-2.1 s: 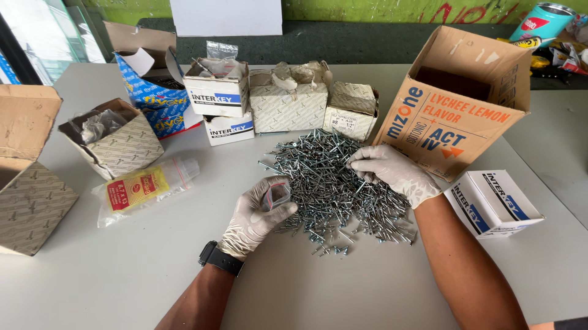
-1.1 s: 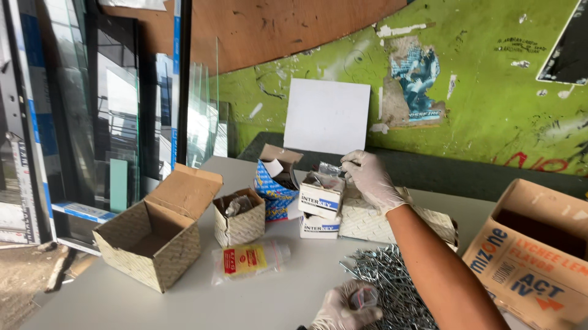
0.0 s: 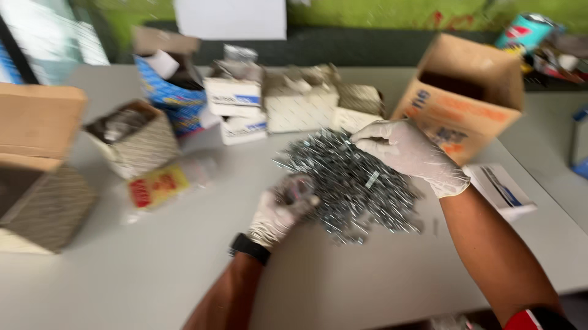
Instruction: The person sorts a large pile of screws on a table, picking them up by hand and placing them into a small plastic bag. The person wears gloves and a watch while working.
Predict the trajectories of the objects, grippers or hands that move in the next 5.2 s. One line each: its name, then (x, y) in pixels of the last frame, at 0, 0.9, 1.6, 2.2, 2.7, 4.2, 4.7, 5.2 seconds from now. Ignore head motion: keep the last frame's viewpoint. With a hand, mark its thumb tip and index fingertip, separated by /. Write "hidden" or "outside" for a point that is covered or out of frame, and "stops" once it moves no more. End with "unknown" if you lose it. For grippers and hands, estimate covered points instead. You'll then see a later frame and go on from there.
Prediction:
small clear zip bag: (297, 191) (308, 189) stops
small handful of screws: hidden hidden hidden hidden (412, 181) (414, 187) (417, 182) (418, 202)
left hand: (319, 189)/(312, 179) (329, 202)/(319, 173) stops
right hand: (358, 145)/(353, 140) (389, 208)/(386, 205) (387, 199)/(385, 192) (394, 186)/(390, 185) (412, 168)/(399, 176) (418, 177)/(408, 179) (414, 172)/(421, 180) (409, 227)/(410, 220)

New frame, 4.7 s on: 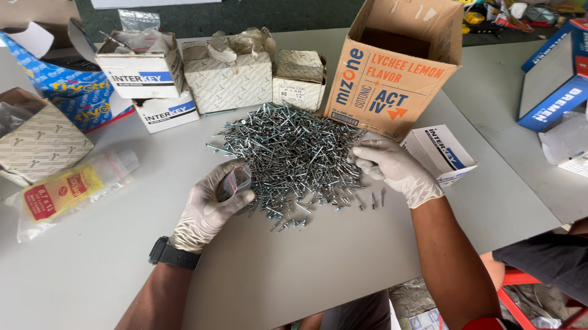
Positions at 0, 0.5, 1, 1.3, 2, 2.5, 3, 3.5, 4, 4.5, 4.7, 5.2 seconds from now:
small handful of screws: (356, 158) (362, 178) (367, 197) (379, 194) (373, 185) (369, 187) (365, 189) hidden hidden hidden (349, 189) (337, 180)
right hand: (353, 148)/(360, 156) (353, 207)/(356, 198) (364, 203)/(368, 199) (374, 175)/(364, 187) (374, 179)/(365, 180) (349, 207)/(351, 201) (361, 176)/(356, 175) (348, 186)/(345, 186) (336, 205)/(331, 203) (339, 196)/(335, 195) (343, 176)/(337, 180) (318, 181)/(322, 185)

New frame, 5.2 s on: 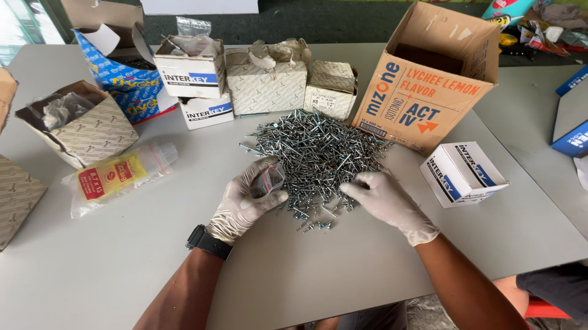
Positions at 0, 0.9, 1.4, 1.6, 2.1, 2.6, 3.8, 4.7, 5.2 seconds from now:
small handful of screws: (363, 188) (342, 169) (282, 150) (276, 155) hidden hidden hidden hidden hidden
right hand: (344, 188)/(347, 192) (345, 141)/(328, 155) (288, 120)/(274, 127) (282, 120)/(265, 128) (298, 117)/(278, 119) (364, 164)/(351, 162) (373, 187)/(366, 184) (394, 174)/(389, 170) (390, 175)/(387, 171)

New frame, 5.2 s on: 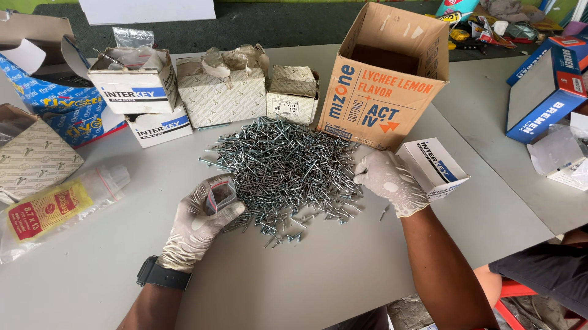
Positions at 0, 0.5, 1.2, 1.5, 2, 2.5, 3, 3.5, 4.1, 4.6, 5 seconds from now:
small handful of screws: hidden hidden hidden hidden hidden hidden hidden (350, 157) (345, 161) (342, 165) (341, 165)
right hand: (358, 179)/(355, 175) (356, 178)/(353, 174) (350, 176)/(347, 172) (350, 175)/(349, 175) (354, 177)/(349, 173) (350, 179)/(347, 174) (350, 178)/(347, 176) (346, 149)/(345, 146) (341, 146)/(341, 153) (331, 168)/(333, 162) (334, 168)/(332, 163)

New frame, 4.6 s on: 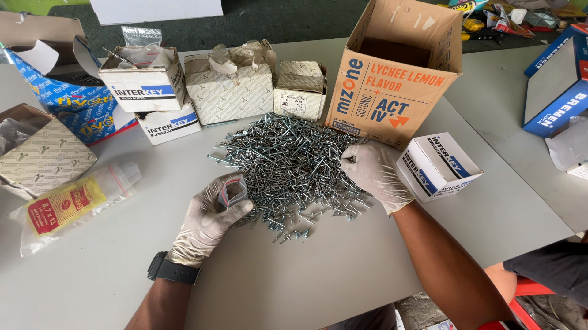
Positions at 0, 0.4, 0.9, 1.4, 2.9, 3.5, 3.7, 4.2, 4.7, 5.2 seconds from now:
small handful of screws: (350, 159) (349, 160) (362, 153) (366, 155) (368, 154) hidden hidden hidden hidden (369, 155)
right hand: (339, 163)/(342, 157) (342, 163)/(341, 157) (364, 141)/(354, 143) (361, 133)/(353, 143) (364, 139)/(360, 141) (351, 163)/(350, 159) (353, 163)/(352, 161) (355, 137)/(360, 152) (347, 159)/(346, 154) (359, 144)/(358, 143)

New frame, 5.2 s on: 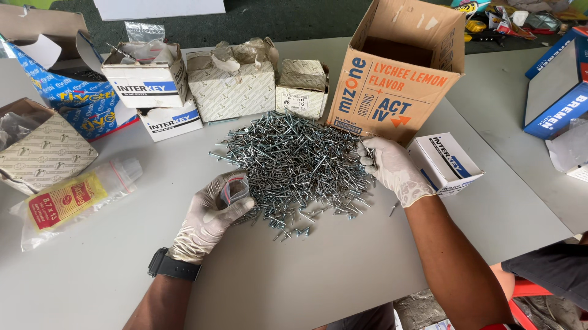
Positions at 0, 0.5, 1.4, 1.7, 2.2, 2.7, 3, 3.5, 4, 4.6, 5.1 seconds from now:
small clear zip bag: (234, 190) (235, 190) (235, 190) (235, 189) (236, 189) (235, 190) (235, 192) (235, 191) (226, 193) (226, 193) (202, 177)
small handful of screws: (370, 154) (372, 152) (368, 157) (366, 159) (375, 153) (365, 159) (364, 160) (331, 145) (239, 160) hidden hidden
left hand: (255, 201)/(248, 177) (255, 201)/(248, 178) (256, 201)/(248, 177) (256, 200)/(248, 178) (256, 201)/(250, 178) (256, 200)/(248, 178) (256, 204)/(248, 175) (260, 206)/(249, 175) (266, 202)/(254, 178) (263, 202)/(248, 181) (227, 180)/(217, 159)
right hand: (361, 143)/(359, 143) (364, 131)/(365, 141) (353, 162)/(354, 159) (354, 162)/(354, 159) (371, 139)/(365, 141) (354, 162)/(355, 160) (357, 162)/(356, 160) (334, 122)/(319, 131) (240, 122)/(224, 134) (226, 142)/(208, 131) (264, 131)/(248, 124)

